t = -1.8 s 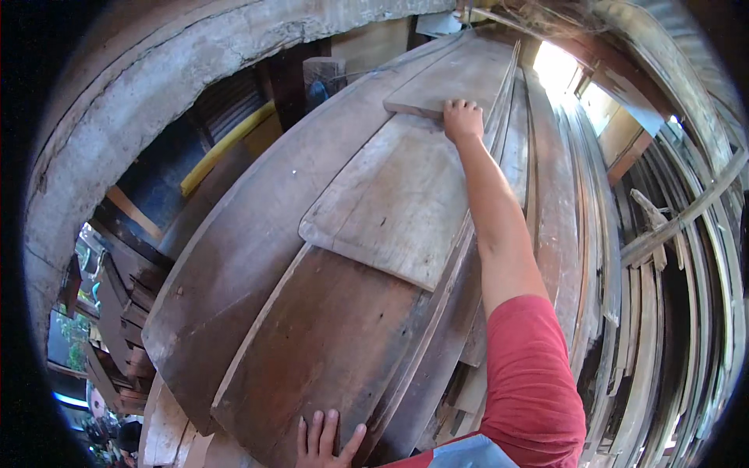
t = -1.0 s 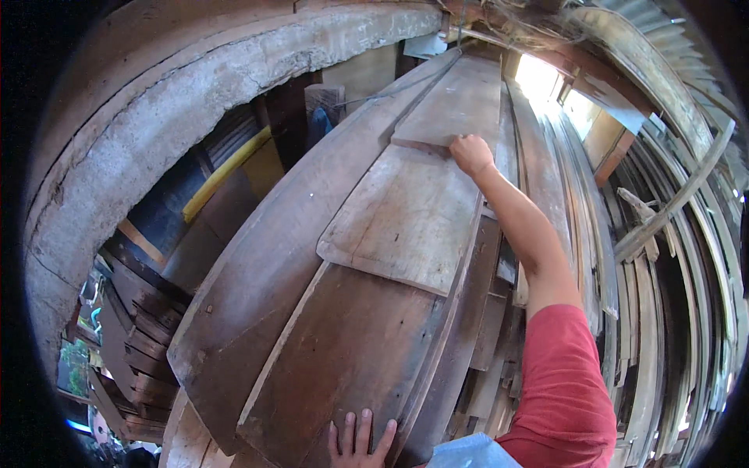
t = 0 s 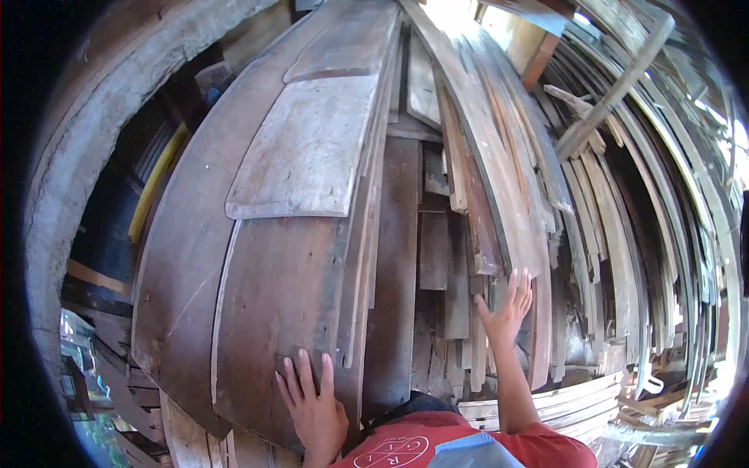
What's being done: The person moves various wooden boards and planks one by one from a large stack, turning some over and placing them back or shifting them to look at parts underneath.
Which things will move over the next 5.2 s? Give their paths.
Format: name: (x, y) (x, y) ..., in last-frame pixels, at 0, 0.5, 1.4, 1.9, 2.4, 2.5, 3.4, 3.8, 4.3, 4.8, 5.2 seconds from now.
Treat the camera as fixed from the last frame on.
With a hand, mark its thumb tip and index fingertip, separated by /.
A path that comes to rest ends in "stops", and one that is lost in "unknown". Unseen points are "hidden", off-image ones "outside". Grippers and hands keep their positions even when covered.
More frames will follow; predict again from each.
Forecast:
gray-brown wooden plank: (345, 41) (345, 41) (345, 41) (345, 41) (345, 41) (345, 41) (349, 42) (348, 40) (356, 43) (354, 37) (362, 52)
left hand: (332, 402)/(325, 359) (329, 397)/(325, 355) (335, 396)/(329, 354) (341, 399)/(334, 360) (358, 402)/(333, 371) (360, 403)/(335, 371) (348, 394)/(328, 364) (347, 389)/(333, 358) (364, 402)/(340, 366) (351, 387)/(329, 355) (365, 403)/(344, 369)
right hand: (481, 297)/(515, 269) (494, 296)/(513, 273) (352, 132)/(361, 114) (334, 98)/(344, 74) (372, 71)/(401, 52) (375, 70)/(404, 56) (375, 59)/(390, 74) (380, 60)/(391, 73) (400, 58)/(402, 72) (390, 55)/(392, 69) (410, 71)/(407, 83)

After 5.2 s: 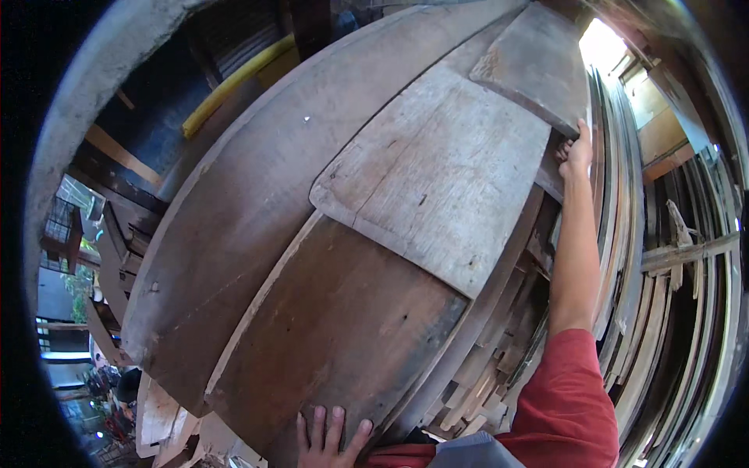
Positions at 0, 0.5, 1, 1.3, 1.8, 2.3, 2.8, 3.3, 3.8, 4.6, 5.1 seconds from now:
gray-brown wooden plank: (541, 67) (534, 68) (553, 199) (518, 359) (495, 461) (549, 433) (577, 316) (567, 367) (571, 362) (623, 365) (621, 325)
left hand: (368, 455)/(366, 422) (340, 430)/(355, 399) (344, 419)/(330, 404) (358, 424)/(305, 395) (347, 434)/(315, 398) (361, 392)/(399, 404) (406, 451)/(425, 422) (394, 435)/(419, 414) (503, 366)/(494, 348) (584, 445)/(594, 400) (446, 385)/(472, 341)
right hand: (579, 120)/(568, 128) (566, 129)/(554, 147) (555, 319)/(534, 312) (520, 428)/(497, 424) (433, 447)/(462, 447) (447, 439)/(454, 431) (526, 422)/(556, 409) (454, 414)/(499, 417) (474, 412)/(519, 407) (556, 421)/(558, 409) (537, 425)/(555, 433)

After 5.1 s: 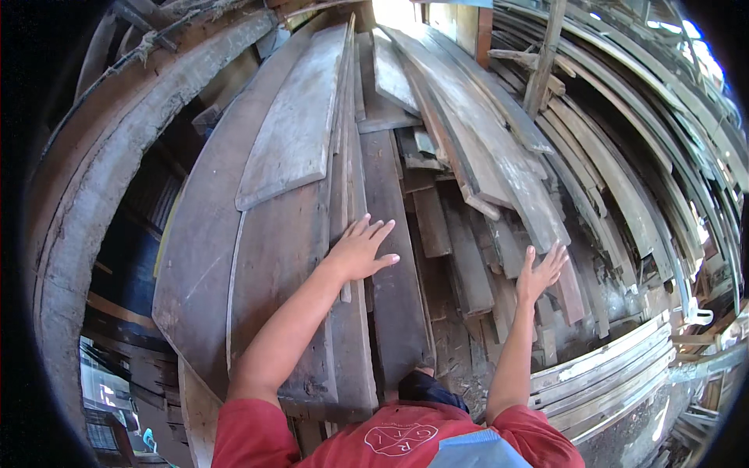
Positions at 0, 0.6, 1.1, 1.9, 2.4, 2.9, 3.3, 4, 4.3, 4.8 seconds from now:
whitish weathered plank: (295, 119) (295, 119) (295, 119) (300, 130) (341, 115) (352, 116) (349, 118) (333, 118) (320, 102) (365, 121)
left hand: (396, 260)/(386, 221) (389, 260)/(387, 236) (367, 330)/(354, 297) (352, 341)/(329, 309) (350, 325)/(330, 291) (301, 372)/(301, 368) (302, 397)/(288, 387) (327, 395)/(292, 377) (342, 364)/(302, 329) (334, 359)/(301, 321)
right hand: (530, 247)/(560, 242) (524, 256)/(542, 238) (326, 177)/(331, 161) (334, 132)/(335, 121) (378, 127)/(394, 117) (369, 122)/(378, 127) (367, 121)/(374, 126) (365, 128)/(368, 129) (354, 131)/(360, 141) (437, 145)/(436, 156)

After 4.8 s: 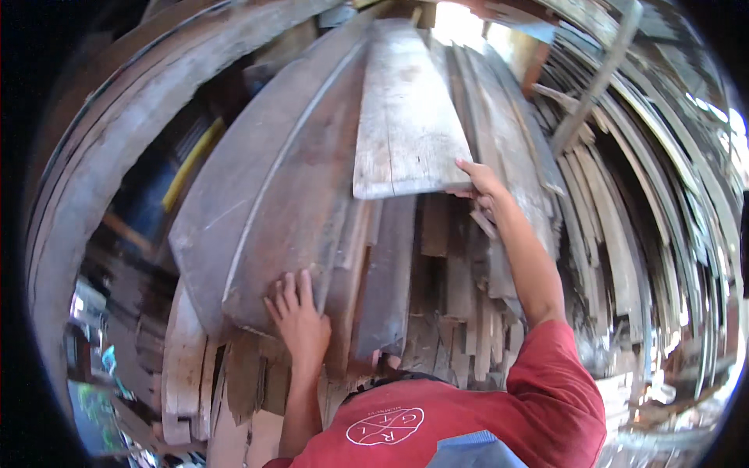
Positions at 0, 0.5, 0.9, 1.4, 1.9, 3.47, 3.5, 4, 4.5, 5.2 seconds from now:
whitish weathered plank: (404, 117) (488, 166) (486, 157) (494, 136) (492, 136) (519, 248) (518, 246) (497, 191) (486, 180) (495, 209)
left hand: (320, 315)/(302, 273) (312, 320)/(301, 274) (313, 320)/(302, 274) (324, 324)/(311, 279) (319, 327)/(305, 282) (308, 300)/(316, 267) (307, 300)/(315, 267) (299, 315)/(301, 280) (485, 308)/(472, 283) (471, 316)/(456, 290)
right hand: (461, 158)/(456, 167) (520, 298)/(540, 285) (524, 301)/(534, 283) (552, 303)/(558, 280) (553, 296)/(560, 277) (514, 296)/(531, 275) (514, 296)/(531, 275) (533, 279)/(544, 282) (543, 284)/(557, 288) (522, 312)/(537, 314)

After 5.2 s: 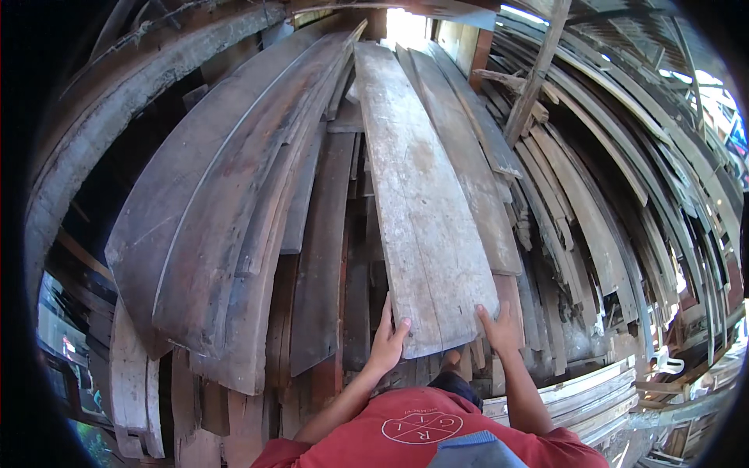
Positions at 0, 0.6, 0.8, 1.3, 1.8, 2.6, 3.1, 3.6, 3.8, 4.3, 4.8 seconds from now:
whitish weathered plank: (419, 193) (415, 191) (420, 191) (446, 200) (457, 187) (454, 119) stops
long brown plank with one light blue face: (228, 205) (228, 205) (228, 205) (228, 205) (228, 205) (228, 205) (233, 209) (249, 211) (296, 211) (430, 194) (460, 180)
left hand: (409, 320)/(390, 292) (412, 310)/(382, 284) (398, 303)/(373, 276) (407, 296)/(395, 263) (440, 350)/(459, 346) (412, 237)/(411, 213) (209, 382)/(202, 374) (220, 384)/(215, 383) (219, 395)/(212, 384) (446, 384)/(460, 379) (475, 354)/(492, 329)
right hand: (478, 309)/(499, 308) (475, 304)/(474, 309) (465, 310)/(462, 313) (517, 319)/(514, 316) (532, 332)/(519, 328) (459, 196)/(458, 198) (215, 305)/(230, 310) (238, 315)/(237, 317) (320, 323)/(314, 317) (524, 277)/(509, 286) (533, 296)/(537, 308)

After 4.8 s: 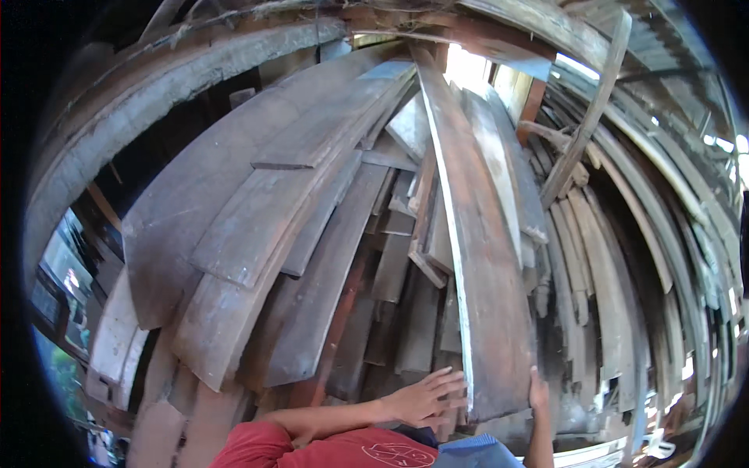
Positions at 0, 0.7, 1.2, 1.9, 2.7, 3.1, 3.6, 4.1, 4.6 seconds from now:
long brown plank with one light blue face: (486, 234) (460, 253) (480, 241) (456, 270) (518, 268) (530, 272) (508, 279) (508, 278) (489, 288)
left hand: (448, 416)/(471, 397) (422, 390)/(412, 348) (476, 392)/(485, 373) (434, 428)/(445, 421) (589, 423)/(577, 415) (600, 411)/(585, 407) (467, 438)/(496, 415) (470, 416)/(491, 414) (435, 446)/(462, 423)
right hand: (532, 367)/(535, 379) (508, 377)/(505, 391) (536, 369)/(534, 379) (514, 402)/(517, 409) (534, 409)/(520, 406) (509, 412)/(492, 408) (473, 432)/(460, 424) (530, 405)/(532, 411) (506, 411)/(497, 424)

